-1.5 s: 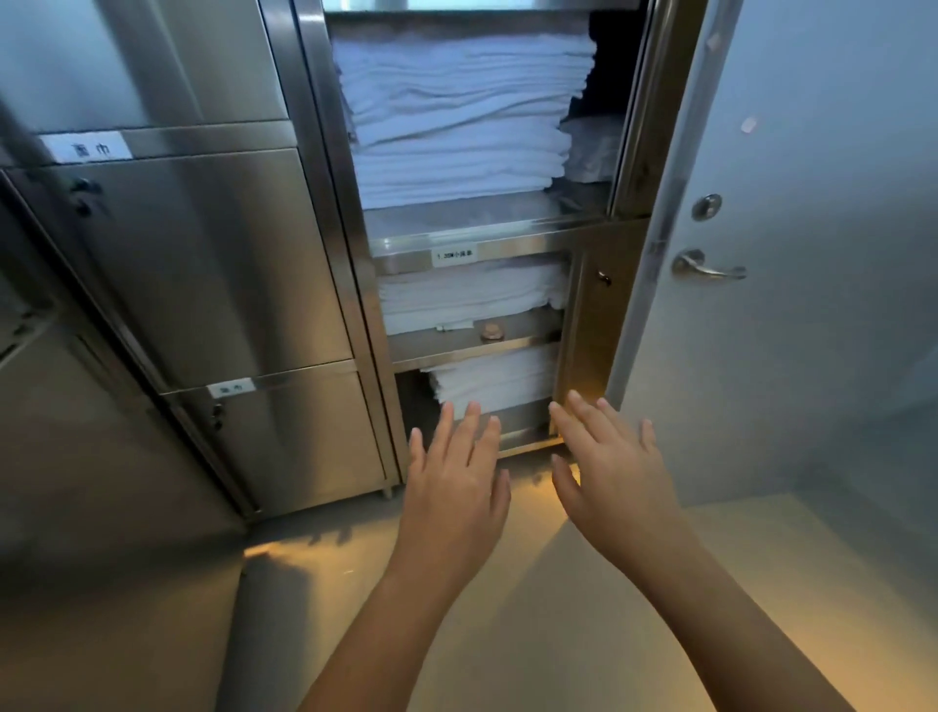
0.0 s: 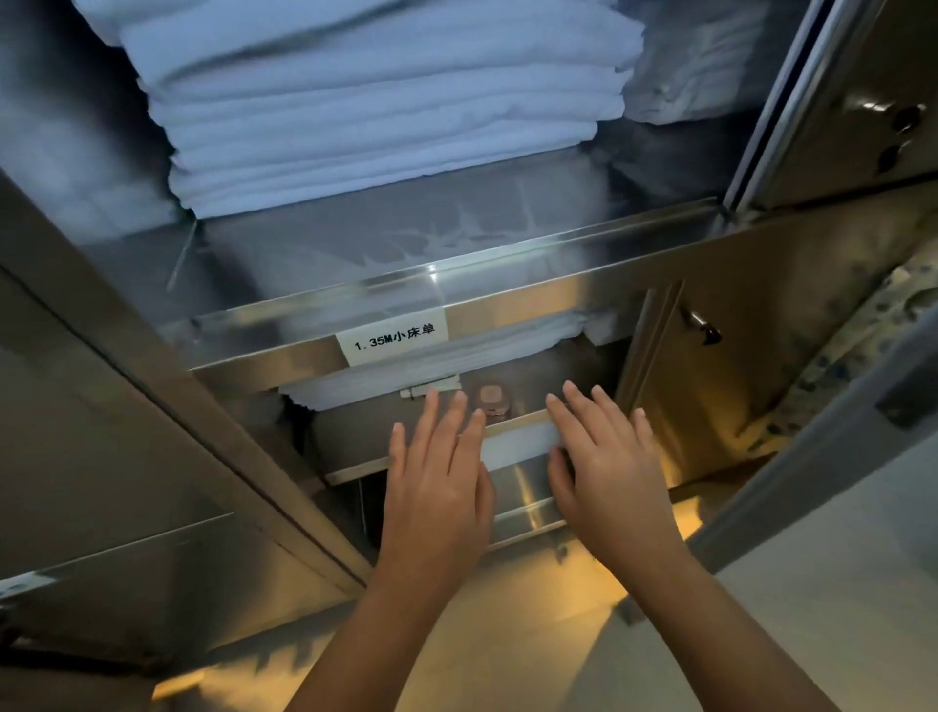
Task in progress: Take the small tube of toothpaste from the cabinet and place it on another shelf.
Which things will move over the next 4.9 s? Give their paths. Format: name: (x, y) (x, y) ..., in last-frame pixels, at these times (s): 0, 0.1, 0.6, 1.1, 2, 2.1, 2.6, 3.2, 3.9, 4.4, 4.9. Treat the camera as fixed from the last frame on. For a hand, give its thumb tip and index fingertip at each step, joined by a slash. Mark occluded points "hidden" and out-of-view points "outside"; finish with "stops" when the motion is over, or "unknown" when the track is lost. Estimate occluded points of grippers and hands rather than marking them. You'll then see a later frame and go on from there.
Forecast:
small white and blue toothpaste tube: (432, 386) (432, 386) (432, 386) (432, 389) (439, 416) (437, 423) (445, 435) (501, 459) (586, 397) (805, 607) hidden
round pink compact case: (492, 398) (492, 398) (492, 398) (478, 403) (478, 417) (478, 418) (482, 434) (542, 402) (755, 430) outside hidden
left hand: (478, 463)/(479, 421) (481, 458)/(480, 423) (462, 458)/(459, 430) (453, 407)/(444, 379) (455, 438)/(439, 416) (446, 444)/(438, 420) (444, 458)/(449, 425) (493, 428)/(511, 396) (640, 371)/(644, 302) (917, 624)/outside unknown
right hand: (559, 458)/(557, 406) (545, 456)/(544, 411) (494, 445)/(494, 416) (478, 415)/(479, 393) (478, 437)/(475, 406) (484, 436)/(475, 407) (493, 432)/(483, 420) (563, 428)/(534, 365) (814, 430)/(769, 355) outside unknown

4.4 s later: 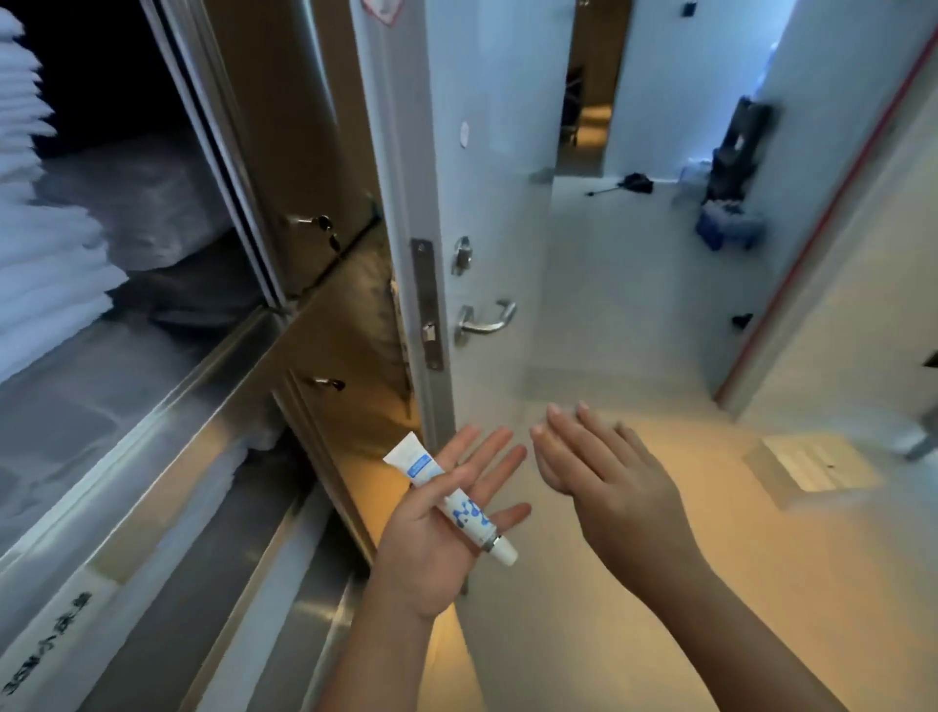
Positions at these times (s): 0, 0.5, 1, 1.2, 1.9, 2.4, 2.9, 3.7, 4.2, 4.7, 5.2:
small white and blue toothpaste tube: (450, 498) (918, 581) outside hidden hidden hidden hidden hidden hidden hidden hidden
round pink compact case: (550, 470) outside hidden hidden hidden hidden hidden hidden hidden hidden hidden
left hand: (470, 467)/(491, 424) outside outside unknown
right hand: (577, 442)/(548, 425) outside unknown

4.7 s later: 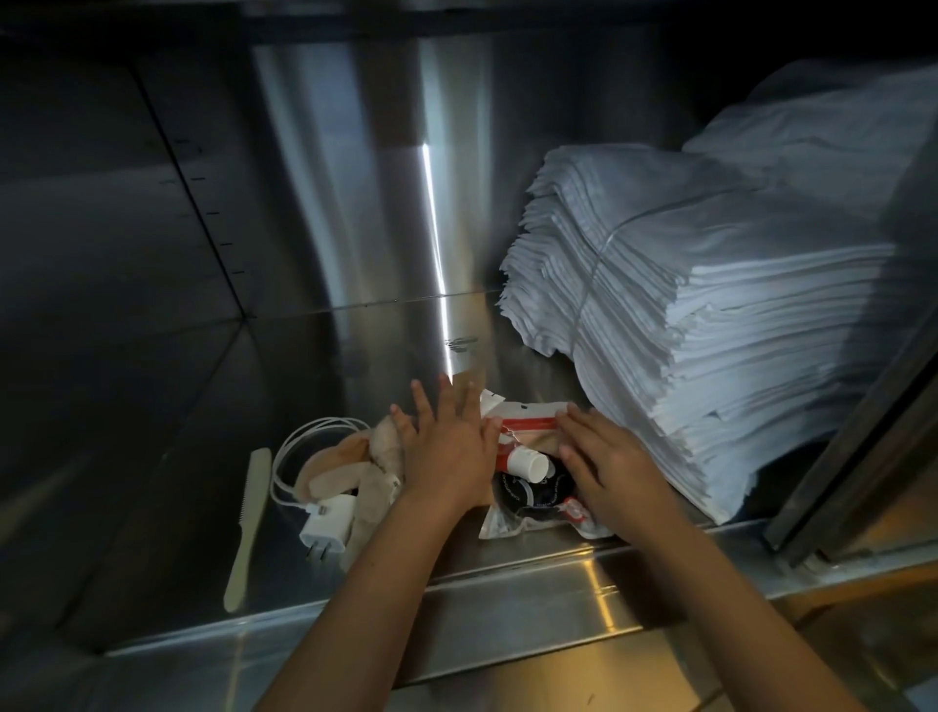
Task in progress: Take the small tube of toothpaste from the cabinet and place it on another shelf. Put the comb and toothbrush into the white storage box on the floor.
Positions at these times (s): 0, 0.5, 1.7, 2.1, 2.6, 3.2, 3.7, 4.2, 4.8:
cream plastic comb: (248, 527) (248, 527) (248, 527) (248, 527) (248, 527) (254, 532) (255, 540) (319, 568) outside
left hand: (495, 411)/(471, 371) (498, 424)/(474, 378) (413, 670)/(393, 589) (296, 657)/(283, 581) (248, 628)/(244, 557) (260, 657)/(262, 591) (255, 687)/(268, 599) outside/(336, 700) (451, 704)/(460, 603)
right hand: (564, 451)/(559, 416) (558, 449)/(551, 406) (502, 649)/(480, 578) (390, 648)/(369, 579) (322, 634)/(301, 570) (327, 641)/(304, 578) (340, 657)/(314, 590) (325, 641)/(313, 557) (406, 683)/(401, 632)

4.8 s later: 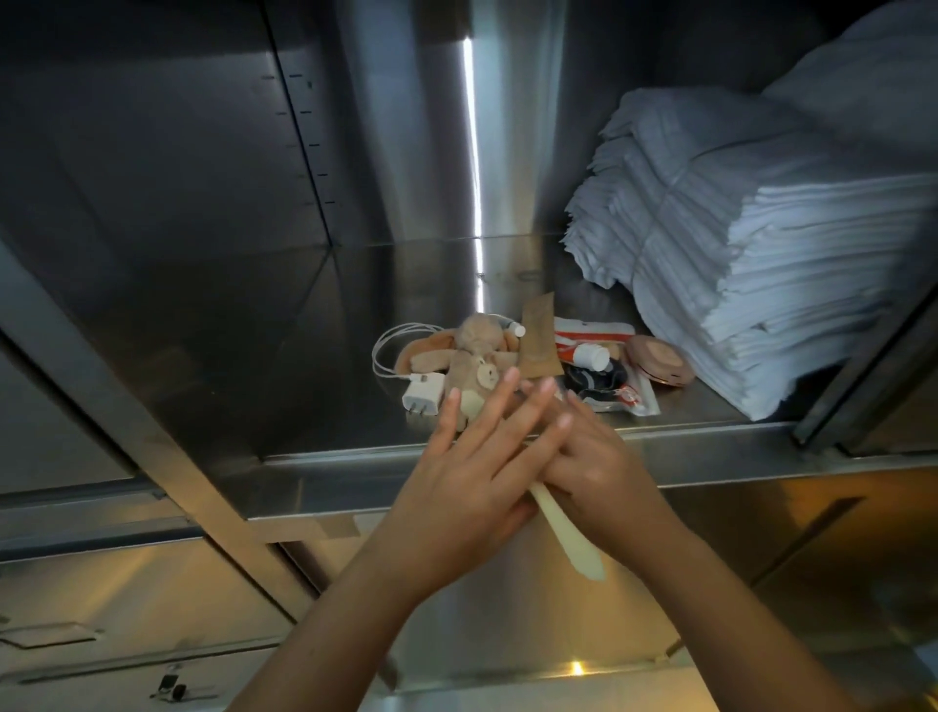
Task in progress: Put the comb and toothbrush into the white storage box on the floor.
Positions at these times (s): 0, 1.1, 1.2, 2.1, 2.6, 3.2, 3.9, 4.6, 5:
cream plastic comb: (545, 502) (450, 422) (443, 421) (467, 390) (477, 387) (367, 583) hidden hidden hidden
brown paper toothbrush packet: (538, 336) (538, 336) (538, 336) (540, 318) (566, 284) (434, 433) outside hidden hidden
left hand: (541, 474)/(556, 401) (478, 393)/(501, 361) (471, 395)/(499, 365) (490, 365)/(514, 341) (496, 362)/(520, 336) (367, 522)/(403, 476) unknown
right hand: (510, 458)/(502, 436) (573, 438)/(572, 376) (567, 423)/(561, 364) (550, 378)/(530, 338) (576, 335)/(557, 306) (477, 508)/(439, 485) outside unknown

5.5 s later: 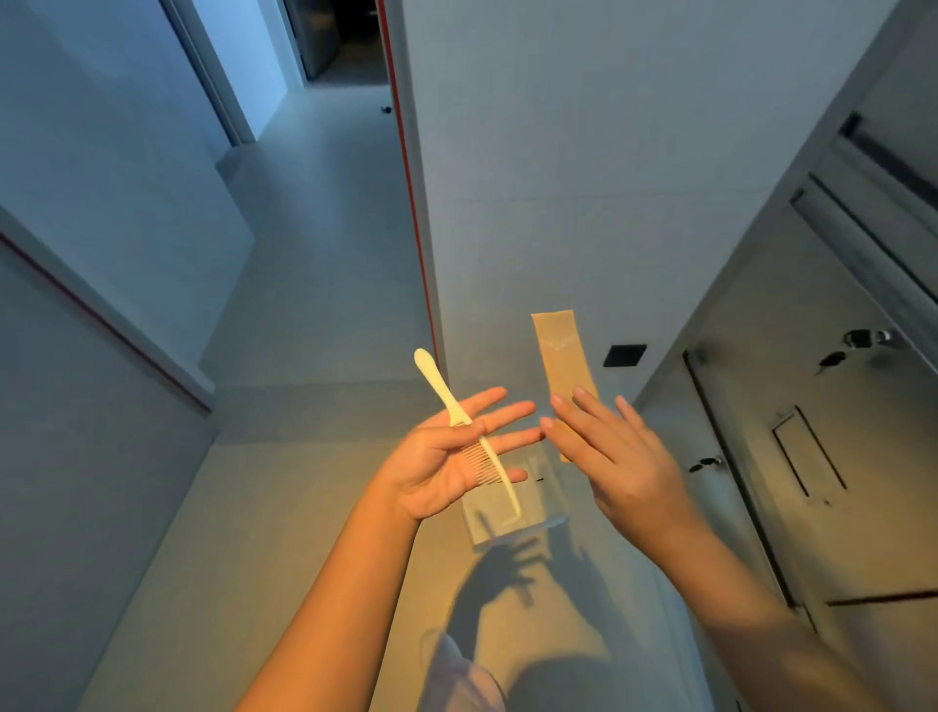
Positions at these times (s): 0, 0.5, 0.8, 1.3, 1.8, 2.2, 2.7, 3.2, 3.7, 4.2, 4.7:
cream plastic comb: (469, 436) (505, 382) (503, 425) (499, 480) (502, 500) stops
brown paper toothbrush packet: (569, 379) (549, 361) (530, 412) (530, 454) (520, 484) (509, 488) (521, 459) stops
white storage box: (513, 496) (513, 496) (513, 496) (513, 496) (513, 496) (513, 496) (513, 496) (513, 492) (519, 483) (519, 482) (519, 464)
left hand: (492, 433)/(518, 398) (510, 393)/(519, 375) (506, 429)/(511, 412) (498, 475)/(506, 467) (499, 497)/(505, 493) (497, 493)/(501, 493) (500, 503)/(493, 486) (499, 509)/(493, 490) (501, 493)/(496, 473) (504, 493)/(497, 471) (505, 472)/(497, 452)
right hand: (603, 437)/(556, 412) (561, 389)/(542, 378) (542, 441)/(528, 429) (544, 478)/(527, 472) (535, 512)/(518, 497) (531, 517)/(511, 501) (514, 512)/(508, 491) (525, 508)/(521, 481) (532, 493)/(533, 470) (525, 496)/(532, 488) (527, 477)/(529, 456)

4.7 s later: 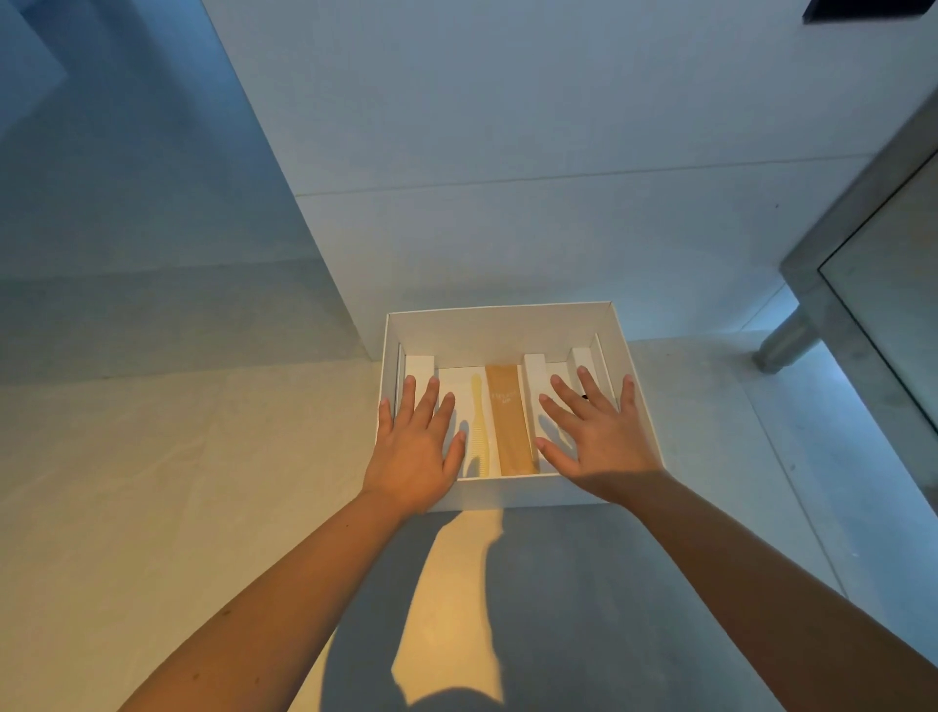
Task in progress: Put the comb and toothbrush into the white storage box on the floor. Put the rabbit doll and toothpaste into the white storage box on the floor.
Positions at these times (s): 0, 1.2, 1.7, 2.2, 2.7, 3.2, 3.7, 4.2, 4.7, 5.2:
white storage box: (509, 407) (534, 378) (534, 378) (534, 378) (534, 378) (534, 378) hidden hidden hidden hidden
left hand: (467, 428)/(451, 379) (474, 397)/(449, 345) outside unknown
right hand: (532, 438)/(534, 386) (553, 417)/(556, 368) unknown

